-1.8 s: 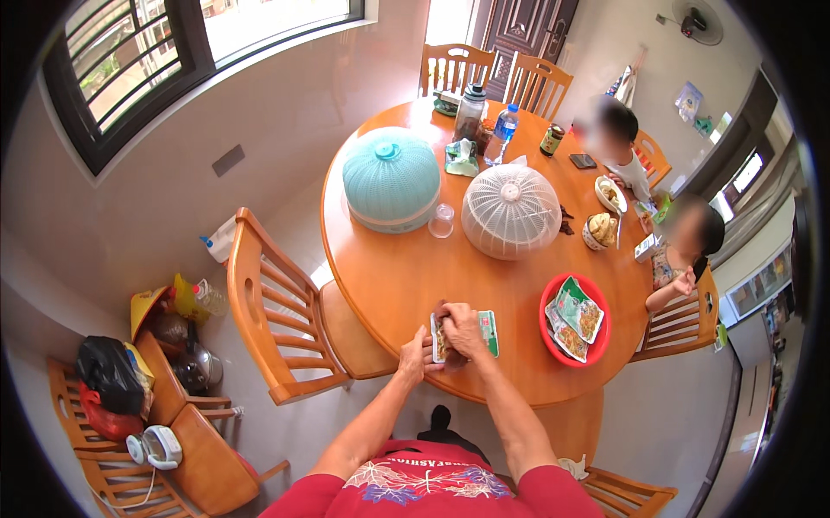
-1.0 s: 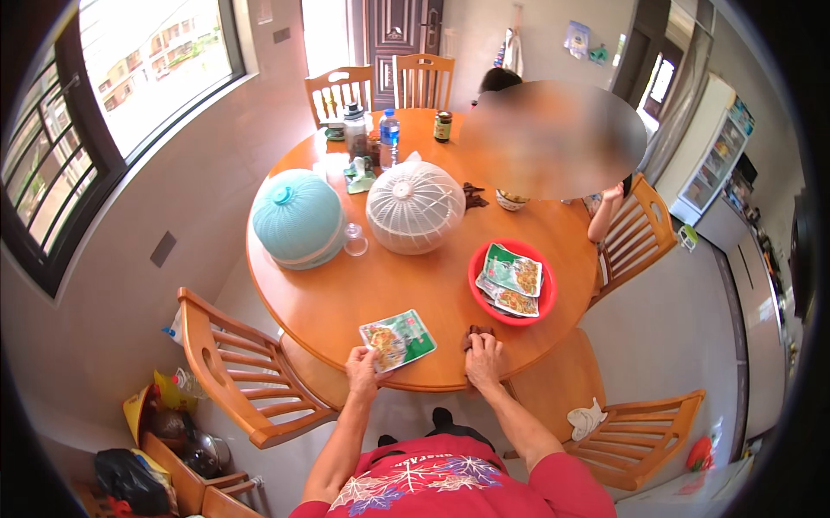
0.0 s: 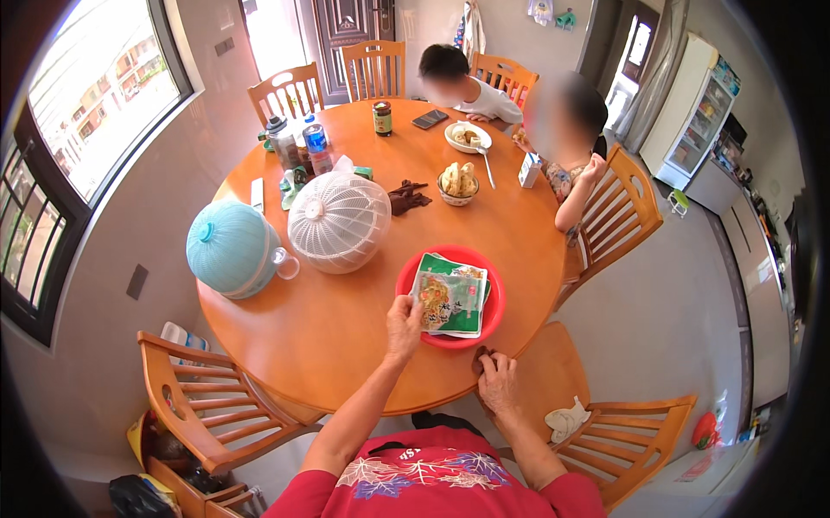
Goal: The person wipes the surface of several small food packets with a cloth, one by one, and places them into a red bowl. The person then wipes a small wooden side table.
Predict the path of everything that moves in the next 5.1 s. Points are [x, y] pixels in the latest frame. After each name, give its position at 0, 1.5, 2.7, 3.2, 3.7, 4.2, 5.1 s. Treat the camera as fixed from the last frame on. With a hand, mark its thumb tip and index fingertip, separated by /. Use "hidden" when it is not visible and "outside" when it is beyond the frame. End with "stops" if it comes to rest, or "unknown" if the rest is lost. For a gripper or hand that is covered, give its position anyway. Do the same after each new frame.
green food packet: [450, 303] [276, 434] outside outside outside outside outside
red plastic bowl: [450, 297] [241, 479] outside outside outside outside outside
brown wiping cloth: [482, 360] hidden hidden [224, 511] outside outside outside
left hand: [424, 302]/[420, 302] [276, 517]/[260, 497] outside outside outside outside outside
right hand: [487, 373]/[483, 357] [364, 378]/[354, 370] [307, 451]/[305, 445] [226, 515]/[218, 517] outside outside outside

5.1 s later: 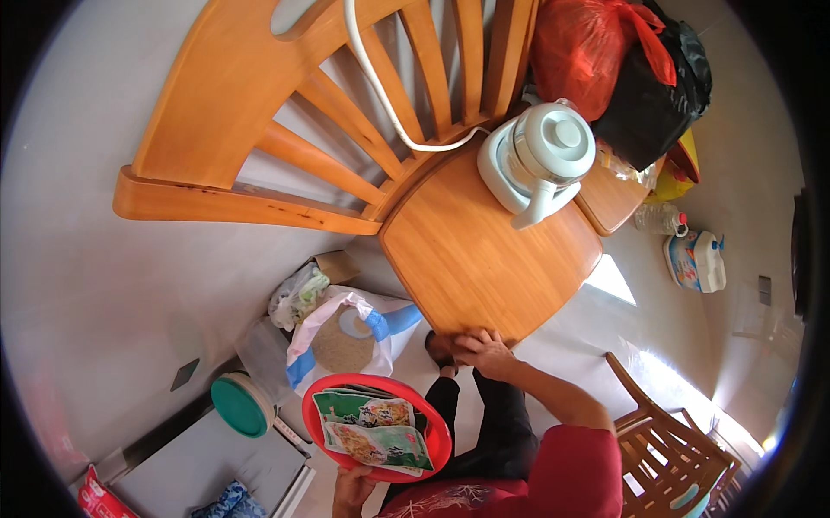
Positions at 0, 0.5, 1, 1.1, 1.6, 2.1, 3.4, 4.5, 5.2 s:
green food packet: [379, 445] [379, 446] [395, 390] [401, 365] [433, 271] [443, 251] [453, 240] [453, 240] hidden
red plastic bowl: [377, 427] [378, 429] [391, 374] [397, 350] [424, 262] [433, 246] [442, 237] [442, 237] hidden
brown wiping cloth: [467, 342] [428, 301] [453, 329] [505, 300] [484, 352] [576, 186] [432, 367] [360, 474] [280, 501]
left hand: [371, 471]/[362, 438] [368, 473]/[361, 441] [377, 420]/[369, 388] [381, 398]/[373, 369] [412, 313]/[410, 296] [422, 302]/[420, 282] [427, 420]/[430, 414] [359, 481]/[361, 461] [262, 517]/[263, 509]
right hand: [467, 358]/[456, 350] [432, 330]/[431, 307] [467, 345]/[465, 322] [513, 317]/[519, 293] [493, 346]/[514, 340] [573, 218]/[578, 193] [447, 370]/[442, 363] [347, 476]/[335, 462] [268, 485]/[264, 476]

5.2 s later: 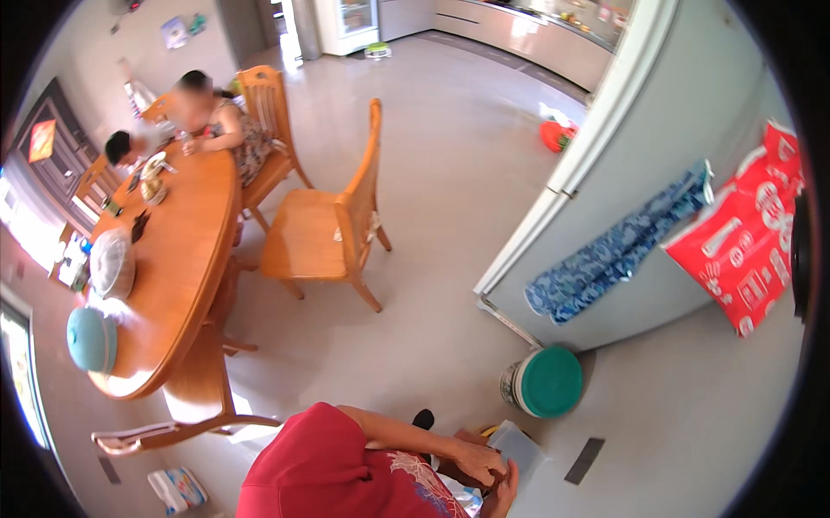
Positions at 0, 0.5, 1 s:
brown wiping cloth: [477, 469] [439, 384] [313, 325]
left hand: [490, 483]/[490, 482] [428, 379]/[426, 374] [302, 314]/[323, 304]
right hand: [489, 475]/[497, 462] [455, 385]/[448, 382] [308, 357]/[300, 338]

